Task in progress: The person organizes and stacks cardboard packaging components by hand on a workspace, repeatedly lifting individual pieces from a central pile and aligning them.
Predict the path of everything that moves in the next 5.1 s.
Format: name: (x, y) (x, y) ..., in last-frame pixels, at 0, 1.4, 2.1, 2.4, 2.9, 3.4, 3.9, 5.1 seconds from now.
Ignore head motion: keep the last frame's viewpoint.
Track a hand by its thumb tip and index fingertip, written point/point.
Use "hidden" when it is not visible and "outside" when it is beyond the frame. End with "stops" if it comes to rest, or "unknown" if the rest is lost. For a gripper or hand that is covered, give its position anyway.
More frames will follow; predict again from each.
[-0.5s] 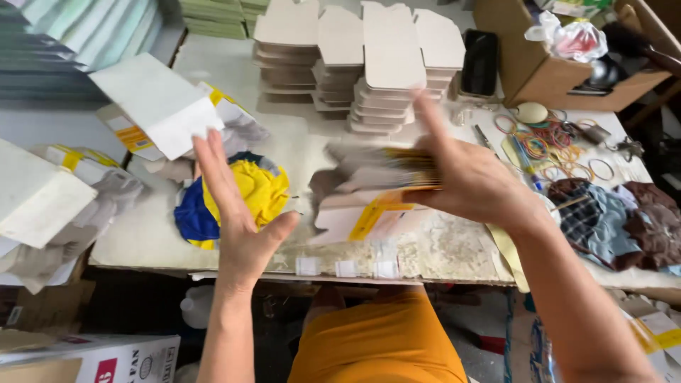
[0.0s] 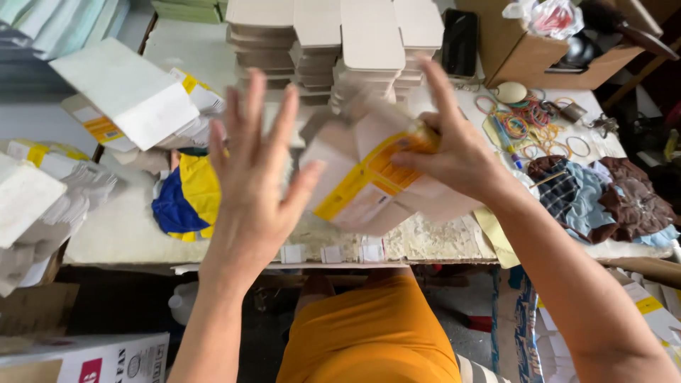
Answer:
stack of folded yellow-and-white cartons: (370, 173) (370, 181) (353, 187) (353, 187) (353, 187) hidden hidden hidden
die-cut carton blank with yellow print: (349, 21) (349, 21) (349, 21) (356, 121) (353, 214) (380, 209) (385, 212) (386, 207)
left hand: (326, 164)/(300, 95) (372, 210)/(353, 168) (371, 214)/(364, 188) (369, 215)/(361, 190) (349, 228)/(347, 215) (341, 208)/(337, 167) (365, 220)/(347, 186) (368, 219)/(349, 186)
right hand: (390, 169)/(415, 69) (386, 205)/(395, 162) (381, 56)/outside (422, 165)/(401, 112) (371, 222)/(372, 178) (374, 223)/(394, 167) (390, 215)/(400, 167) (397, 200)/(388, 182)

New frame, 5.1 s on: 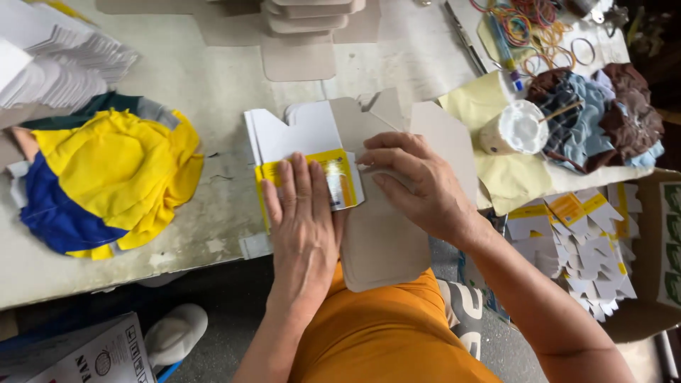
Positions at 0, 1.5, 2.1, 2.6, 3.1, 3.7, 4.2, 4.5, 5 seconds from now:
die-cut carton blank with yellow print: (362, 176) (360, 178) (341, 189) (346, 196) (346, 196) (346, 196) hidden hidden hidden
die-cut carton blank with yellow print: outside outside outside outside outside (319, 190) (353, 184) stops
left hand: (343, 205)/(311, 164) (347, 209)/(314, 168) (349, 215)/(313, 168) (344, 226)/(349, 187) (341, 224)/(344, 184) (330, 247)/(325, 248) (323, 206)/(298, 156) (336, 210)/(304, 164) (338, 210)/(307, 164)
right hand: (380, 180)/(366, 158) (470, 188)/(469, 160) (377, 187)/(389, 128) unknown

